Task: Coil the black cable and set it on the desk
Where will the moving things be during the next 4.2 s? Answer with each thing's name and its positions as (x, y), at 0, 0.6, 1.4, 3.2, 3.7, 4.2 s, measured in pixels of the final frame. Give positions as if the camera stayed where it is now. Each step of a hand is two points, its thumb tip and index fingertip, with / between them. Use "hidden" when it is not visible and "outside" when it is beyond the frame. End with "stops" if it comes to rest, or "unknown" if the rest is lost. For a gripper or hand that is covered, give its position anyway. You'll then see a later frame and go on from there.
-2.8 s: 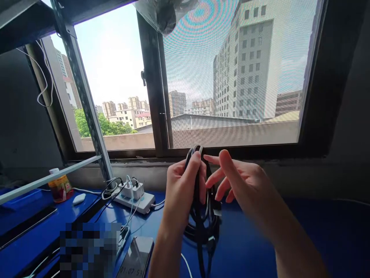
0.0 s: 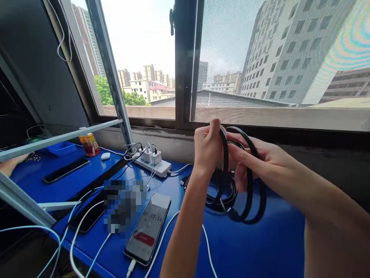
black cable: (243, 174) (240, 152) (273, 130) (279, 126) (284, 127) (293, 130)
left hand: (218, 116)/(223, 144) (213, 107)/(213, 135) (230, 125)/(230, 127) (243, 128)/(222, 151) (223, 129)/(232, 155) (236, 137)/(232, 171)

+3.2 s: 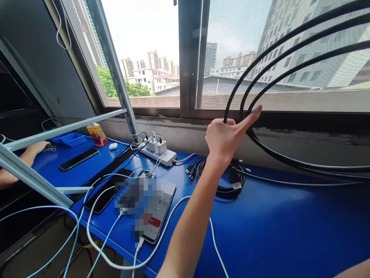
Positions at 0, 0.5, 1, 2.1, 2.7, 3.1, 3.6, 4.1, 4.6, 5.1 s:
black cable: (301, 104) (306, 107) (320, 107) (285, 117) (294, 119) (289, 117) (272, 131) (278, 127) (272, 127) (259, 142)
left hand: (255, 110)/(230, 137) (232, 113)/(240, 142) (246, 121)/(240, 158) (235, 107)/(242, 113) (247, 83)/(249, 122) (245, 88)/(242, 116) (235, 106)/(233, 105) (237, 93)/(241, 100) (282, 88)/(243, 122) (270, 96)/(248, 123)

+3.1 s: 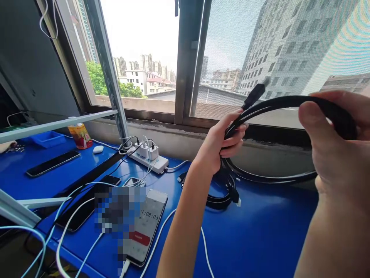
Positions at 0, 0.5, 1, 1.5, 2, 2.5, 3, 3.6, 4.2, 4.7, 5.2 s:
black cable: (286, 137) (266, 147) (273, 144) (270, 145) (256, 158) (262, 160) (251, 153) (247, 150) (259, 158) (270, 148) (241, 169)
left hand: (245, 105)/(242, 131) (232, 120)/(230, 119) (236, 108)/(240, 115) (282, 110)/(242, 137) (269, 116)/(245, 138) (258, 128)/(253, 144) (245, 133)/(242, 134) (240, 136)/(239, 137) (257, 132)/(247, 121) (244, 142)/(244, 153) (218, 154)/(221, 158)

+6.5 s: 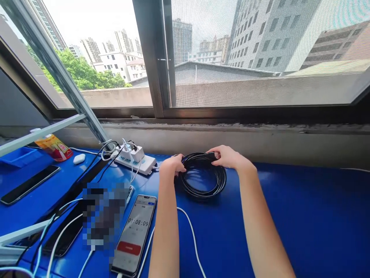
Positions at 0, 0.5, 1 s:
left hand: (183, 170)/(183, 159) (182, 165)/(178, 157) (181, 172)/(172, 165)
right hand: (214, 163)/(203, 155) (211, 163)/(206, 160) (208, 160)/(211, 158)

